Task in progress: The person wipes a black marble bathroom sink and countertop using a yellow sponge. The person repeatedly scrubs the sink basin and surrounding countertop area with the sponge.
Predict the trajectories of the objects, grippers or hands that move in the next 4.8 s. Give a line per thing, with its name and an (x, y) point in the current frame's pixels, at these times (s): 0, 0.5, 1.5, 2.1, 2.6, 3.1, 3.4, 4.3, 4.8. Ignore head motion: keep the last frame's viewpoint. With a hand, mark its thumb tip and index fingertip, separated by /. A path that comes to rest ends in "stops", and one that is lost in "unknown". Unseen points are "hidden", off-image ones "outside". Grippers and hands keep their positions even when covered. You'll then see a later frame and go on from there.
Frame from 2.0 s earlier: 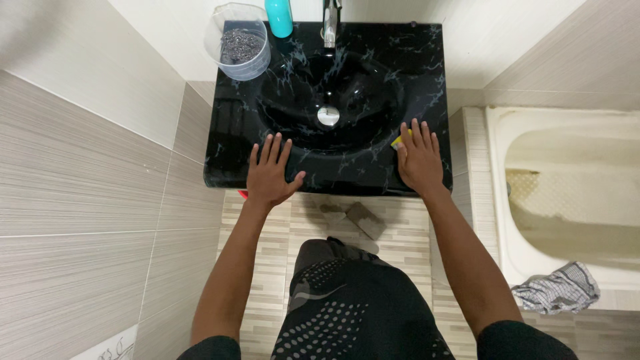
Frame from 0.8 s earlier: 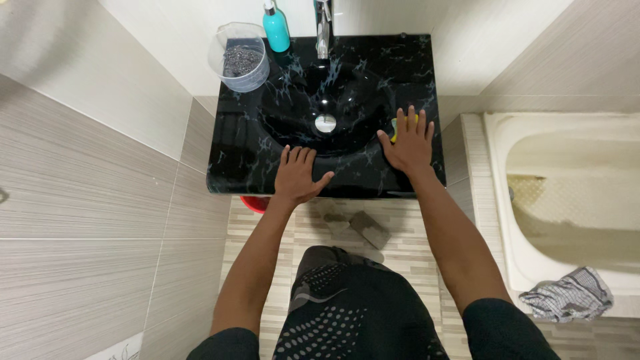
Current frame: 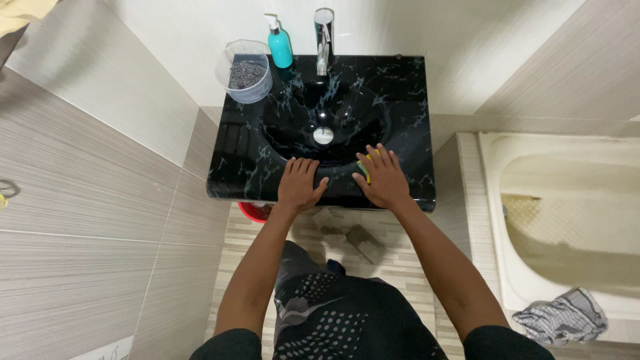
yellow sponge: (370, 166) (408, 154) (400, 169) (393, 168) (385, 145) (400, 172) (401, 125) (390, 172) (397, 86)
left hand: (326, 180)/(316, 161) (318, 180)/(307, 162) (329, 181)/(316, 162) (333, 181)/(320, 163) (334, 171)/(319, 160) (339, 173)/(321, 159) (343, 172)/(324, 158) (344, 171)/(328, 158) (345, 171)/(331, 158)
right hand: (356, 176)/(361, 154) (389, 160)/(403, 137) (383, 175)/(392, 154) (382, 181)/(382, 158) (372, 157)/(373, 134) (397, 190)/(383, 167) (391, 138)/(384, 116) (387, 190)/(372, 167) (384, 97)/(384, 74)

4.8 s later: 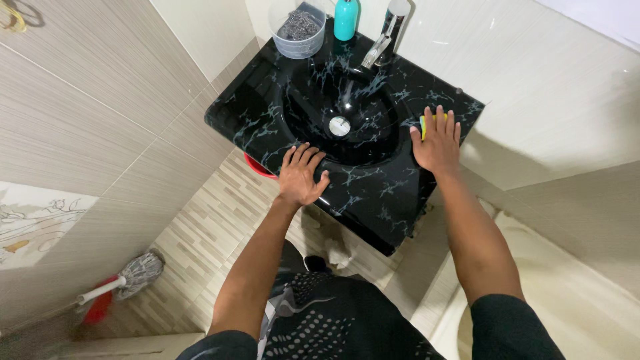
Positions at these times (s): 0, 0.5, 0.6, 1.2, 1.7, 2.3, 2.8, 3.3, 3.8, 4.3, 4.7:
yellow sponge: (432, 126) (376, 166) (370, 173) (440, 126) (444, 100) (427, 96) (454, 123) (443, 117) (400, 65) (412, 71) (456, 96)
right hand: (413, 128)/(429, 107) (365, 175)/(368, 155) (359, 185)/(362, 163) (420, 129)/(439, 108) (419, 95)/(451, 87) (409, 99)/(424, 79) (428, 117)/(462, 110) (418, 118)/(445, 108) (371, 78)/(400, 55) (386, 81)/(412, 62) (428, 97)/(459, 85)

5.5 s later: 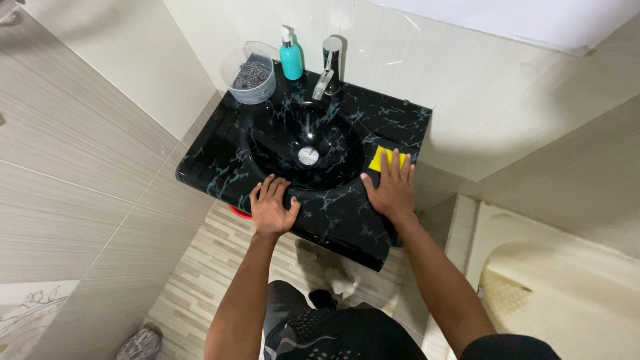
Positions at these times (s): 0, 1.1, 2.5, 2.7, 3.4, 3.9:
yellow sponge: (388, 161) (413, 123) (362, 201) (370, 168) (336, 209) (364, 240)
right hand: (363, 177)/(386, 152) (384, 129)/(414, 113) (345, 224)/(357, 193) (348, 185)/(364, 159) (330, 227)/(328, 204) (364, 259)/(356, 248)

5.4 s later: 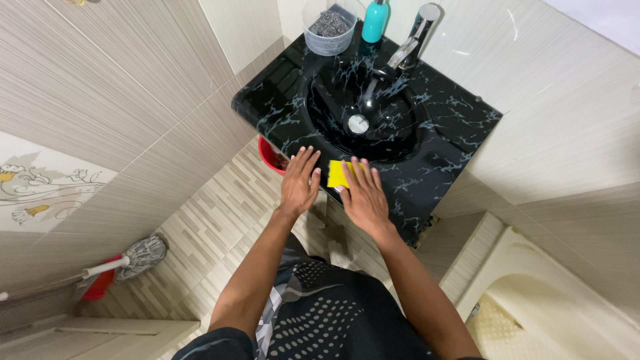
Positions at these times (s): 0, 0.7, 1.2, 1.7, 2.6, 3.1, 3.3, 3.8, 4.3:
yellow sponge: (342, 174) (303, 133) (277, 118) (329, 170) (252, 95) (278, 93) (307, 114) (322, 132) (295, 68)
left hand: (317, 170)/(317, 151) (318, 149)/(313, 125) (306, 128)/(284, 109) (368, 186)/(331, 162) (286, 98)/(255, 83) (307, 108)/(286, 84) (336, 134)/(323, 112) (342, 154)/(336, 130) (318, 93)/(304, 59)
right hand: (341, 186)/(347, 160) (382, 184)/(395, 162) (383, 182)/(397, 160) (383, 179)/(397, 156) (382, 177)/(396, 155) (381, 175)/(395, 154) (382, 173)/(396, 154) (383, 171)/(397, 155) (382, 163)/(398, 151)

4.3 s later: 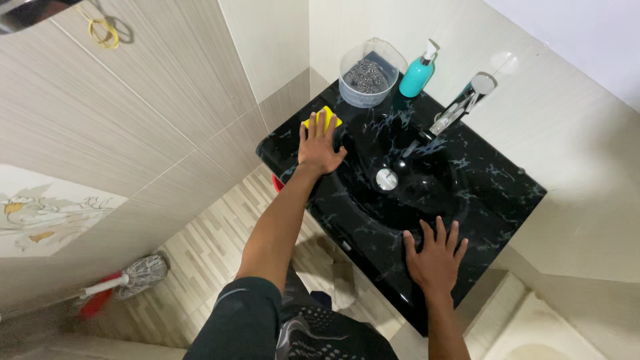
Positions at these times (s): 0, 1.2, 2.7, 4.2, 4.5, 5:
yellow sponge: (322, 122) (381, 212) (371, 130) (330, 141) (346, 128) (407, 115)
left hand: (344, 149)/(333, 114) (397, 222)/(385, 213) (380, 158)/(377, 126) (346, 169)/(338, 135) (356, 159)/(353, 123) (415, 142)/(416, 110)
right hand: (406, 235)/(424, 221) (413, 241)/(425, 225) (442, 219)/(463, 198) (446, 216)/(469, 196) stops

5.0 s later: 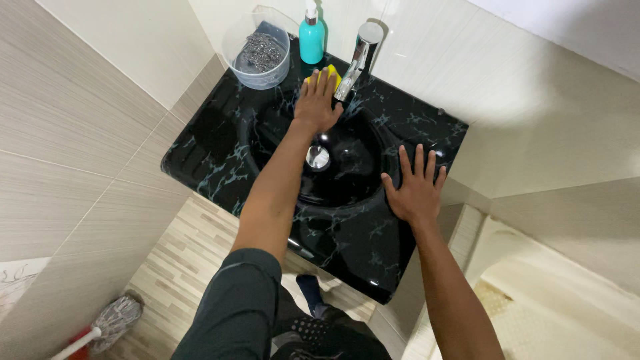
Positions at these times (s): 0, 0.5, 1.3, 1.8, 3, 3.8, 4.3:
yellow sponge: (324, 80) (331, 71) (402, 149) (375, 181) (273, 193) (270, 137) (334, 115)
left hand: (340, 106)/(332, 72) (351, 100)/(338, 66) (401, 166)/(413, 144) (366, 219)/(356, 191) (245, 179)/(229, 156) (234, 175)/(230, 153) (233, 172)/(230, 150)
right hand: (384, 177)/(403, 147) (385, 174)/(405, 145) (422, 162)/(437, 144) (380, 175)/(380, 158) (269, 210)/(273, 181) (256, 149)/(272, 129) (326, 136)/(326, 110)

